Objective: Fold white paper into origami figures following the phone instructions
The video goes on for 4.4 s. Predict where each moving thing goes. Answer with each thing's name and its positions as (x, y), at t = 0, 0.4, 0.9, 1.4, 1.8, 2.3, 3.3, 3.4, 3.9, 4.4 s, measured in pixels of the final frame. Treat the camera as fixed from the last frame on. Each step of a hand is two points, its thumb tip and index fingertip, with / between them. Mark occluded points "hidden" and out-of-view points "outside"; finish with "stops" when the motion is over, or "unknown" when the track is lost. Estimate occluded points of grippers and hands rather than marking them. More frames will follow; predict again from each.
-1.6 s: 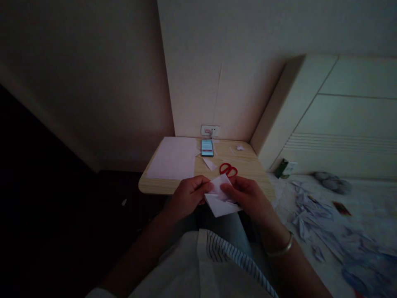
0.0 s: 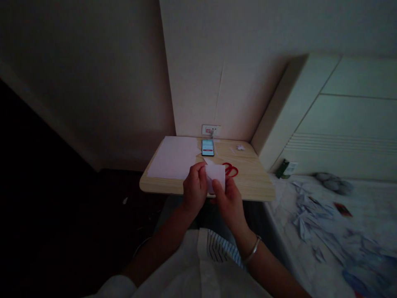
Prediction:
folded white origami paper: (214, 179) (213, 179) (213, 183) (215, 188) (213, 188) (213, 194) (207, 187) (207, 190) (208, 189) (205, 187)
left hand: (203, 169)/(204, 165) (210, 170)/(207, 173) (203, 174)/(204, 182) (200, 180)/(201, 180) (204, 183)/(204, 176) (209, 194)/(210, 189) (207, 192)/(209, 184) (208, 194)/(209, 186) (214, 190)/(213, 190) (209, 186)/(211, 184)
right hand: (217, 178)/(215, 180) (219, 178)/(218, 185) (219, 181)/(222, 193) (224, 185)/(227, 195) (225, 188)/(222, 194) (225, 188)/(224, 190) (226, 195)/(226, 197) (225, 196)/(227, 196) (222, 192)/(223, 191) (219, 189)/(217, 187)

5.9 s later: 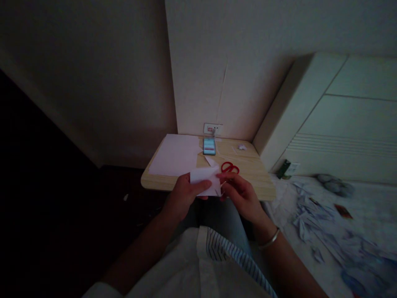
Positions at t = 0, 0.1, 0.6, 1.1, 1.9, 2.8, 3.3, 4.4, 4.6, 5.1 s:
left hand: (213, 181)/(211, 176) (211, 179)/(208, 173) (214, 181)/(212, 176) (211, 177)/(210, 173) (214, 177)/(212, 173) (210, 177)/(207, 173) (213, 179)/(211, 176) (203, 172)/(203, 169) (211, 181)/(208, 172) (210, 182)/(209, 174)
right hand: (223, 185)/(218, 178) (218, 187)/(220, 174) (217, 184)/(218, 186) (220, 180)/(217, 183) (218, 176)/(216, 179) (222, 171)/(220, 175) (221, 176)/(222, 180) (218, 185)/(222, 175) (220, 184)/(223, 177) (227, 187)/(219, 181)

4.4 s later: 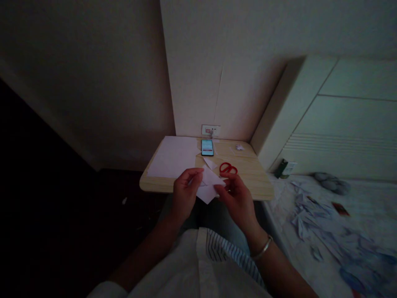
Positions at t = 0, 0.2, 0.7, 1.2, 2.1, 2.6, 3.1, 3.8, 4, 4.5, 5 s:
folded white origami paper: (208, 184) (209, 183) (207, 188) (212, 196) (211, 195) (211, 196) (211, 199) (212, 196) stops
left hand: (201, 173)/(201, 171) (209, 182)/(206, 173) (208, 183)/(207, 175) (215, 193)/(216, 180) (214, 187)/(214, 177) (213, 188)/(214, 179) (213, 189)/(214, 180) (216, 189)/(212, 181) (212, 183)/(210, 186) (215, 186)/(212, 187) (219, 192)/(215, 186)
right hand: (216, 186)/(220, 176) (218, 185)/(222, 177) (225, 188)/(217, 182) (222, 190)/(222, 192) (217, 181)/(220, 186) (217, 180)/(221, 185) (215, 182)/(215, 182) (217, 181)/(216, 184) stops

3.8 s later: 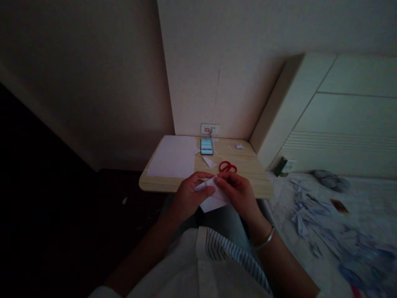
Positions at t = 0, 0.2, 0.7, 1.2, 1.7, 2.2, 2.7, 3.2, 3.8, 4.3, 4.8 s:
folded white origami paper: (212, 195) (213, 194) (213, 194) (213, 194) (213, 195) (209, 186) (206, 194) (206, 193) (203, 194) (205, 185) (203, 176)
left hand: (215, 188)/(212, 179) (212, 181)/(210, 185) (215, 185)/(211, 186) (218, 191)/(214, 185) (216, 191)/(212, 190) (211, 182)/(208, 182) (210, 179)/(208, 182) (209, 178)/(206, 183) (208, 180)/(205, 184) (194, 168)/(204, 173) (206, 179)/(206, 174)
right hand: (216, 179)/(216, 182) (216, 179)/(217, 182) (217, 180)/(218, 184) (218, 178)/(218, 182) (212, 180)/(215, 185) (213, 171)/(213, 180) (209, 184)/(214, 189) (206, 188)/(211, 194) (206, 189)/(207, 193) (212, 180)/(215, 185) (222, 177)/(224, 180)

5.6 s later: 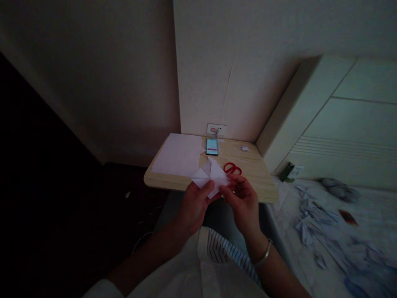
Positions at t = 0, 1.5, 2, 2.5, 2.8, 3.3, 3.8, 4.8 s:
folded white origami paper: (210, 177) (213, 178) (213, 176) (213, 180) (215, 179) (221, 178) (212, 192) (212, 206)
left hand: (215, 181)/(216, 172) (218, 182)/(221, 176) (218, 179)/(219, 176) (219, 183)/(219, 185) (219, 184)/(219, 185) (224, 187)/(224, 185) (206, 194)/(207, 196) (218, 189)/(216, 193)
right hand: (222, 186)/(227, 179) (222, 202)/(211, 195) (225, 189)/(220, 195) (216, 193)/(215, 200) (213, 195)/(212, 202) (215, 193)/(214, 201) (218, 195)/(220, 182) (222, 201)/(219, 200)

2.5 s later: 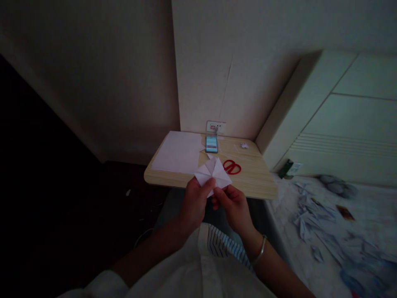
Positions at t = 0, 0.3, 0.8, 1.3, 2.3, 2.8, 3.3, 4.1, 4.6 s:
folded white origami paper: (213, 175) (214, 175) (221, 174) (212, 188) (211, 202) (213, 201) (214, 204) stops
left hand: (218, 179)/(218, 180) (218, 180)/(218, 181) (223, 183)/(223, 181) (206, 190)/(207, 192) (217, 184)/(215, 189) (218, 182)/(220, 184) (219, 183)/(220, 185) (216, 181)/(216, 186) (215, 181)/(215, 185)
right hand: (215, 188)/(215, 195) (212, 191)/(212, 198) (215, 189)/(214, 197) (217, 190)/(219, 178) (221, 196)/(218, 196) (221, 185)/(224, 192) (221, 186)/(225, 190) (217, 187)/(217, 189) (213, 191)/(217, 198)

